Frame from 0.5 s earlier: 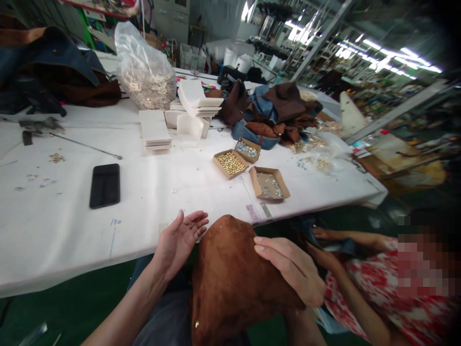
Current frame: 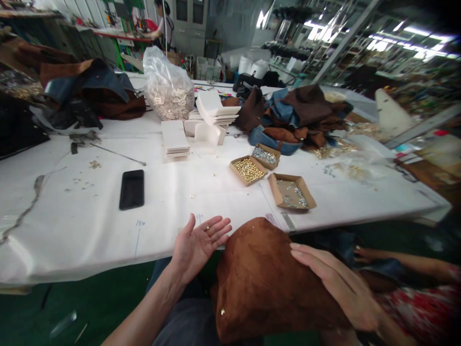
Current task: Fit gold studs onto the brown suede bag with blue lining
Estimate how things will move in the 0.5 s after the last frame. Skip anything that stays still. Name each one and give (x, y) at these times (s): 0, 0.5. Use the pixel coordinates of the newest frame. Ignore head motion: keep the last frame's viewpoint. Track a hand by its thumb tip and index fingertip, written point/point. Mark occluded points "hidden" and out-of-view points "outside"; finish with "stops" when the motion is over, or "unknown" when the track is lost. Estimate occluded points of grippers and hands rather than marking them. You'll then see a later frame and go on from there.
brown suede bag with blue lining: (266, 282) (273, 273)
small gold stud: (207, 228) (212, 203)
left hand: (195, 212)/(221, 219) (217, 199)/(218, 198)

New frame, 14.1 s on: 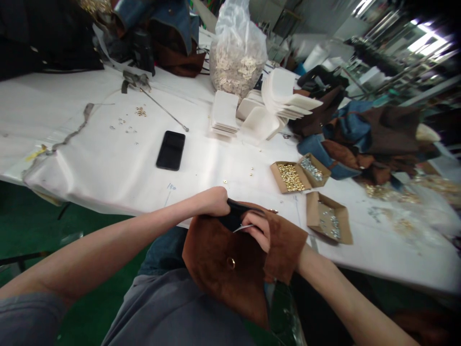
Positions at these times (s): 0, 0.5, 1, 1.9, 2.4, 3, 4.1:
brown suede bag with blue lining: (239, 258) (242, 261) (241, 263) (242, 266) (242, 264) (242, 262) (248, 259)
white stiffener panel: (243, 228) (239, 233) (236, 236) (243, 235) (237, 235) hidden hidden
left hand: (225, 212)/(222, 210) (231, 217)/(224, 216) (225, 215)/(225, 216) (228, 223)/(226, 221) (231, 226)/(230, 222) (231, 228)/(230, 224) (224, 237)/(227, 230)
right hand: (245, 225)/(245, 230) (246, 228)/(242, 235) (245, 230)/(238, 231) (248, 229)/(243, 236) (248, 228)/(240, 225) (244, 232)/(234, 213) unknown

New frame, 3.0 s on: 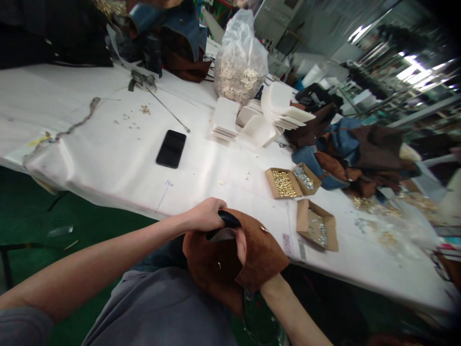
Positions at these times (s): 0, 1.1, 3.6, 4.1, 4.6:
brown suede bag with blue lining: (232, 258) (238, 256) (243, 256) (228, 260) (231, 258)
left hand: (224, 225)/(223, 222) (216, 234)/(220, 227) (231, 224)/(232, 219) (234, 215)/(233, 218) (218, 208)/(226, 204)

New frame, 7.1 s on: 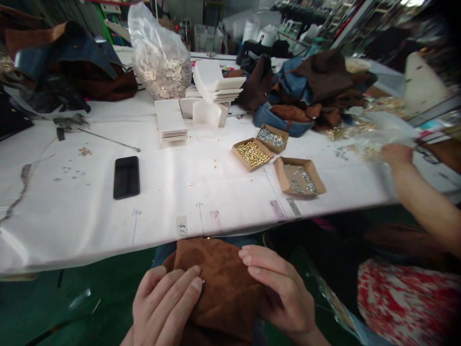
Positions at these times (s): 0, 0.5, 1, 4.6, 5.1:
brown suede bag with blue lining: (222, 288) (227, 294) (222, 297) (238, 219) (233, 236)
left hand: (183, 317)/(200, 283) (194, 317)/(209, 292) (187, 300)/(207, 280) unknown
right hand: (256, 281)/(250, 270) (254, 285)/(254, 274) (264, 273)/(250, 274) (256, 215)/(248, 208) (254, 213)/(245, 208)

